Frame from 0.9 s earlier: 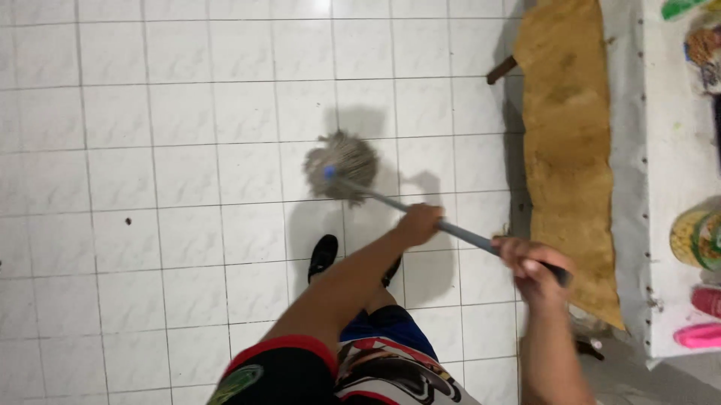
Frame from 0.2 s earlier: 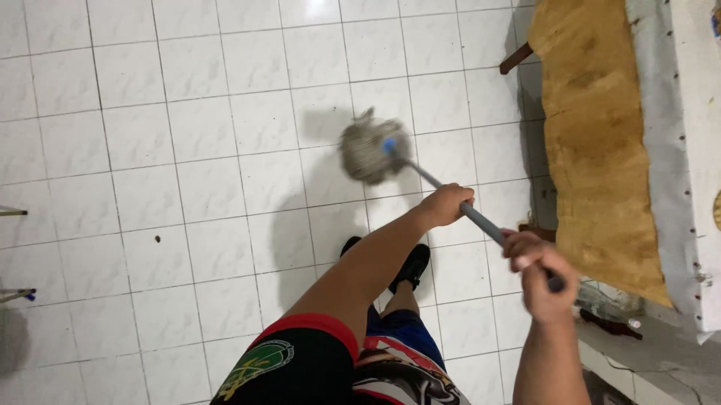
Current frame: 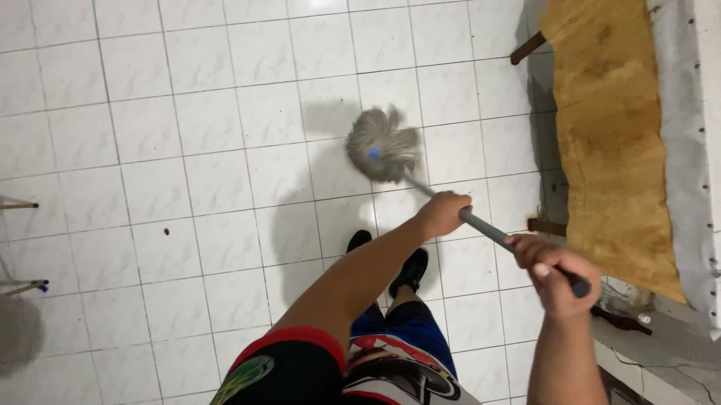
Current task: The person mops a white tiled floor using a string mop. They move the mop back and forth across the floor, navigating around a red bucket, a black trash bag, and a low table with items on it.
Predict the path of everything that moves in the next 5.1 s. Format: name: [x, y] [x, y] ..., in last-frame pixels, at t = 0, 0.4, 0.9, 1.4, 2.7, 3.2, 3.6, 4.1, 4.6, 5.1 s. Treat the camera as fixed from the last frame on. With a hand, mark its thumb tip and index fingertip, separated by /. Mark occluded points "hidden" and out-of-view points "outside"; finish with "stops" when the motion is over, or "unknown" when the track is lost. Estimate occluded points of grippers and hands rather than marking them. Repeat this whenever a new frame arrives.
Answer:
string mop with gray handle: [410, 180] [309, 219] [468, 222] [392, 256] [458, 252] [431, 259] [391, 235] [449, 249] [365, 214] [402, 232]
left hand: [461, 217]/[460, 213] [380, 223]/[375, 223] [513, 264]/[514, 265] [458, 269]/[451, 267] [531, 297]/[529, 293] [500, 305]/[493, 303] [446, 278]/[443, 279] [526, 319]/[521, 314] [419, 261]/[415, 257] [480, 297]/[469, 292]
right hand: [532, 267]/[528, 274] [452, 242]/[452, 248] [596, 362]/[598, 371] [567, 329]/[571, 335] [671, 400]/[667, 403] [612, 404]/[600, 404] [542, 354]/[529, 342] outside [503, 324]/[498, 332] [576, 371]/[569, 373]

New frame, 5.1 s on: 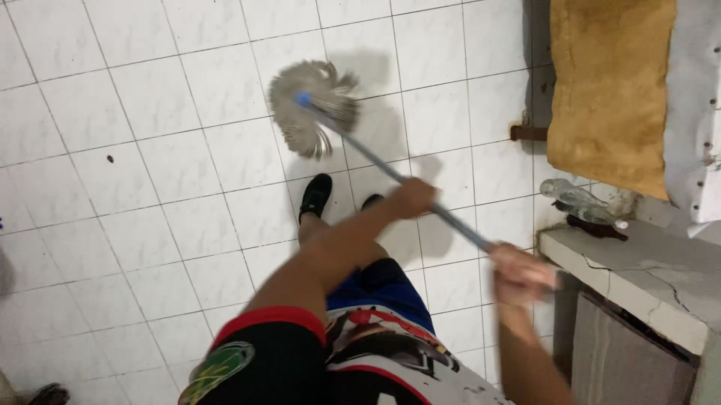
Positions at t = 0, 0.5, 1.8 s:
string mop with gray handle: [345, 136] [379, 140] [301, 146]
left hand: [438, 208]/[426, 204] [476, 212]/[472, 209] [397, 169]/[390, 170]
right hand: [526, 274]/[517, 276] [603, 291]/[590, 297] [492, 183]/[487, 188]

